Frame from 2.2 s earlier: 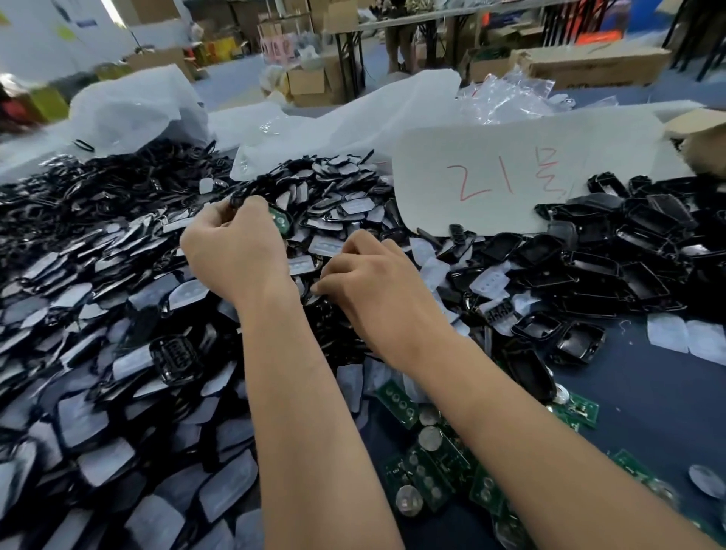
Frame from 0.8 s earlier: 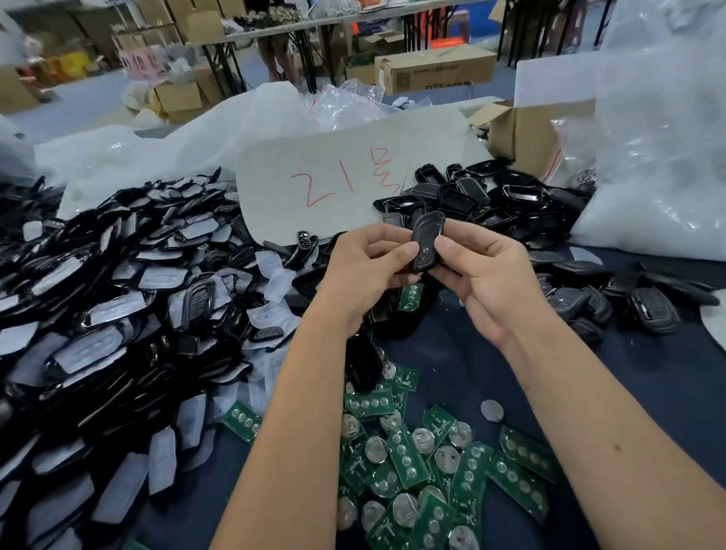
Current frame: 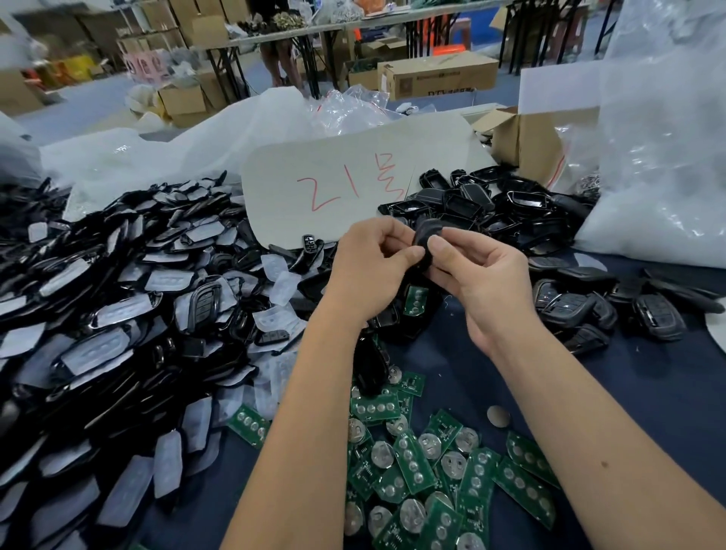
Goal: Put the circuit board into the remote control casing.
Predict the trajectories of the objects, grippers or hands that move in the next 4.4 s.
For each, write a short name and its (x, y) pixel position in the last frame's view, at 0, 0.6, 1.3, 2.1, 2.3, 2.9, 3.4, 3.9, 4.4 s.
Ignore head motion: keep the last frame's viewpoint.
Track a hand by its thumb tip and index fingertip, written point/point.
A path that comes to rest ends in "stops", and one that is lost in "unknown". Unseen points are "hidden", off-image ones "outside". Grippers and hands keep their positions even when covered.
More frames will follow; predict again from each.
black remote casing with green circuit board: (415, 301) (416, 289) (397, 265) (408, 267) (419, 264) (418, 276) (431, 276) (421, 256) (412, 258)
black remote cover with button pad: (425, 238) (457, 242) (429, 264) (428, 266) (432, 259) (426, 268) (434, 268) (425, 251) (412, 251)
left hand: (414, 253)/(416, 248) (430, 301)/(415, 283) (394, 261)/(395, 261) (410, 257)/(400, 262) (418, 274)/(427, 259) (423, 288)/(431, 266) (416, 292)/(427, 267) (426, 276)/(411, 234) (430, 276)/(415, 258)
right hand: (431, 245)/(438, 235) (468, 232)/(463, 225) (444, 252)/(424, 246) (428, 257)/(427, 251) (421, 260)/(425, 254) (418, 255)/(432, 263) (428, 274)/(430, 264) (423, 257)/(435, 237) (432, 243)/(439, 279)

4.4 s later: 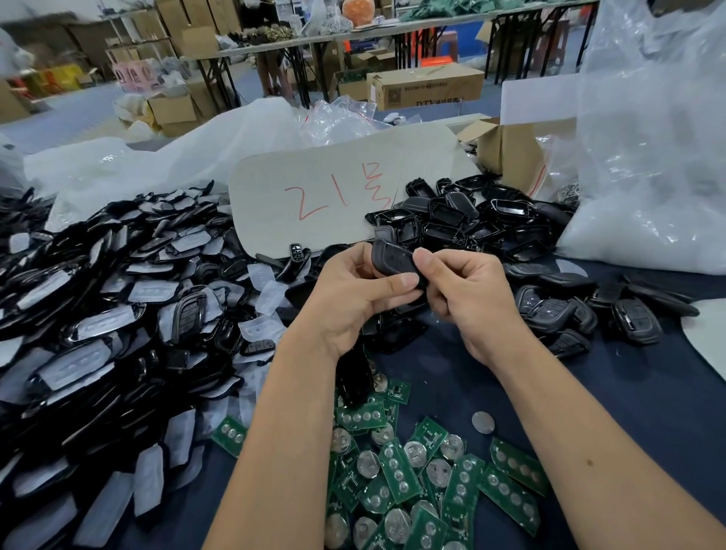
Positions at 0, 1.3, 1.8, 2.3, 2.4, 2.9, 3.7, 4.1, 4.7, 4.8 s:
black remote casing with green circuit board: (396, 266) (557, 303) stops
black remote cover with button pad: (396, 260) (557, 296) stops
black remote casing half: hidden hidden hidden (336, 273) (346, 265) (370, 267) (372, 265) (376, 268) stops
green circuit board: hidden hidden hidden (411, 354) (395, 320) (396, 244) (383, 264) (382, 263) (378, 268) (377, 271)
left hand: (414, 284)/(400, 266) (446, 295)/(438, 290) (390, 313)/(387, 305) (336, 255)/(336, 259) (345, 262)/(347, 256) (370, 275)/(367, 258) (364, 273)/(381, 252) (374, 268)/(378, 251) (364, 276)/(368, 261) (364, 276)/(370, 260)
right hand: (416, 252)/(423, 286) (536, 229)/(533, 234) (392, 379)/(411, 365) (384, 346)/(381, 337) (379, 305)/(376, 309) (409, 243)/(404, 237) (393, 250)/(402, 251) (390, 249)/(402, 255) (373, 267)/(403, 257) (373, 267)/(393, 260)

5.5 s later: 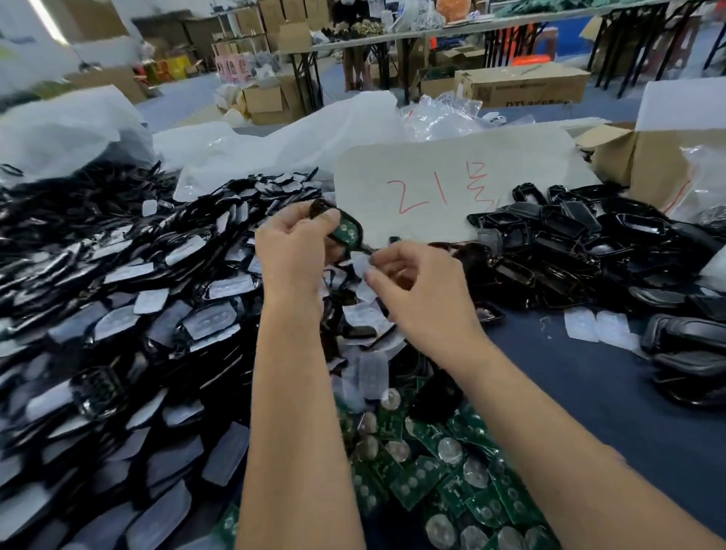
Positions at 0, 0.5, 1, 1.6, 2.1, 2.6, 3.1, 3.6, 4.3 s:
black remote casing half: (338, 226) (165, 247) (226, 209) (487, 310) (500, 317) (500, 317) (500, 317) (497, 286) (481, 269)
green circuit board: (344, 232) (191, 255) (242, 216) (487, 312) (498, 317) (498, 317) (498, 317) (497, 286) (481, 271)
black remote cover with button pad: hidden hidden (305, 265) (531, 256) (527, 265) (539, 267) (539, 262) (551, 263) (521, 275)
left hand: (334, 218)/(333, 211) (154, 238)/(160, 236) (227, 187)/(219, 194) (492, 292)/(493, 266) (511, 271)/(513, 269) (527, 272)/(527, 272) (524, 293)/(528, 278) (497, 279)/(494, 282) (482, 283)/(473, 271)
right hand: (369, 269)/(373, 266) (218, 313)/(206, 304) (314, 264)/(314, 273) (535, 267)/(536, 261) (539, 270)/(536, 253) (553, 267)/(555, 248) (535, 262)/(539, 252) (567, 255)/(548, 241) (537, 268)/(519, 255)

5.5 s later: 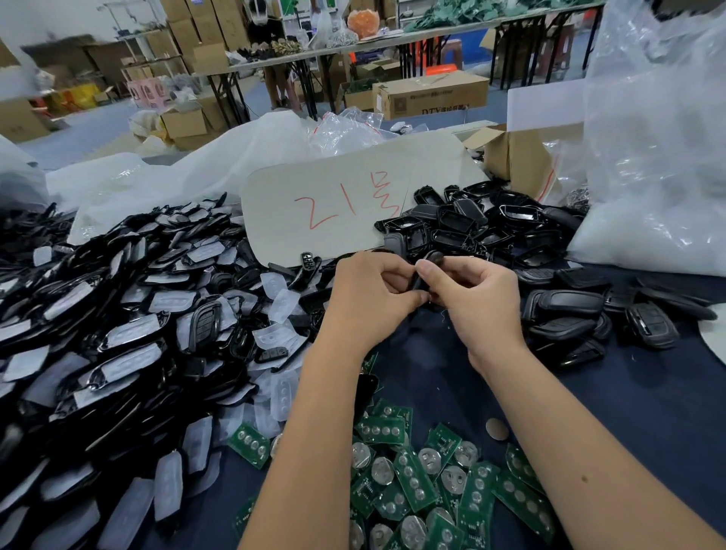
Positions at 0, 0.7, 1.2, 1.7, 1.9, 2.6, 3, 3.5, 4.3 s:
black remote casing half: (415, 280) (411, 288) (412, 285) (416, 289) (410, 278) (406, 273) (486, 266) (522, 282) (582, 310)
black remote cover with button pad: (427, 268) (416, 283) (414, 278) (418, 283) (410, 271) (405, 268) (485, 260) (522, 276) (581, 301)
left hand: (425, 299)/(424, 285) (415, 300)/(415, 285) (401, 295)/(395, 281) (404, 303)/(408, 270) (407, 297)/(401, 265) (423, 291)/(408, 270) (466, 279)/(457, 277) (463, 303)/(462, 296) (365, 303)/(363, 277)
right hand: (419, 261)/(427, 263) (426, 270)/(419, 261) (411, 291)/(410, 267) (402, 299)/(405, 279) (412, 273)/(415, 253) (426, 253)/(429, 278) (500, 232)/(499, 260) (549, 238)/(546, 242) (402, 384)/(397, 367)

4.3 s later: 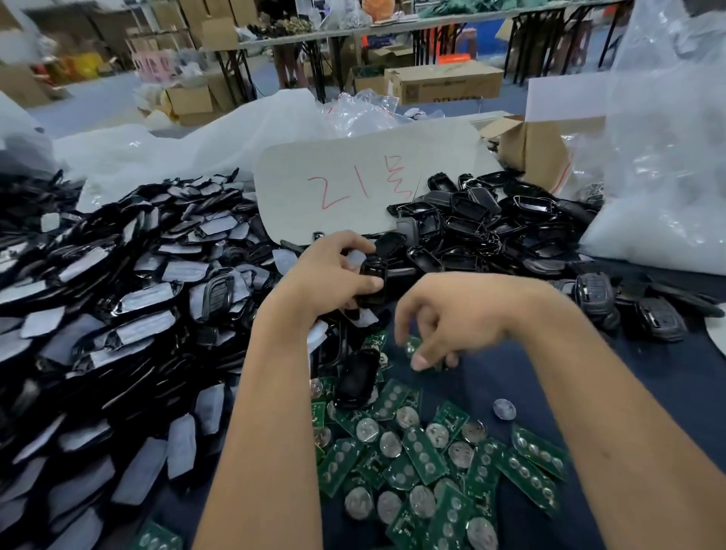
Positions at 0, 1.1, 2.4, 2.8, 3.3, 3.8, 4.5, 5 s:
black remote casing half: (372, 279) (407, 265) (403, 267) (402, 267) (389, 266) (243, 247) (147, 261) (327, 250)
green circuit board: (422, 350) (423, 247) (408, 260) (407, 262) (388, 267) (246, 248) (157, 264) (331, 254)
left hand: (377, 283)/(376, 257) (399, 253)/(397, 256) (401, 276)/(392, 262) (399, 275)/(389, 261) (381, 273)/(377, 259) (230, 248)/(239, 228) (118, 259)/(132, 240) (319, 247)/(308, 237)
right hand: (411, 363)/(408, 346) (432, 236)/(440, 243) (413, 259)/(426, 260) (408, 260)/(425, 261) (395, 268)/(399, 264) (266, 266)/(276, 266) (162, 320)/(147, 328) (392, 247)/(393, 241)

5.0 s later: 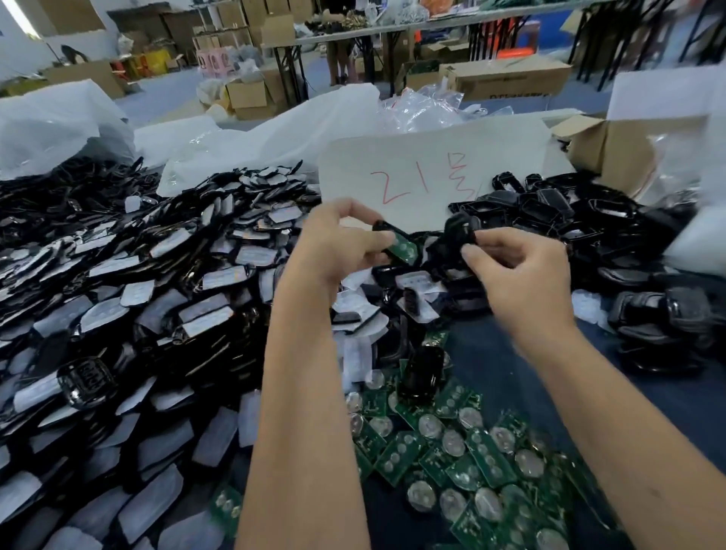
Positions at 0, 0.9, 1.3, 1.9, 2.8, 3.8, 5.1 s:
black remote casing half: (397, 244) (488, 316) (488, 316) (488, 316) (497, 314) (510, 310) (500, 258)
green circuit board: (402, 248) (488, 316) (488, 316) (488, 316) (497, 314) (510, 310) (501, 253)
black remote cover with button pad: (456, 242) (519, 263) (530, 265) (523, 257) (554, 257) (570, 251) (508, 272)
left hand: (388, 241)/(377, 230) (509, 268)/(509, 264) (517, 267)/(526, 264) (511, 273)/(507, 269) (496, 319)/(490, 302) (506, 316)/(497, 302) (499, 266)/(486, 266)
right hand: (463, 245)/(467, 239) (533, 271)/(531, 253) (544, 272)/(543, 244) (527, 260)/(525, 253) (576, 249)/(554, 238) (597, 245)/(569, 233) (523, 264)/(509, 259)

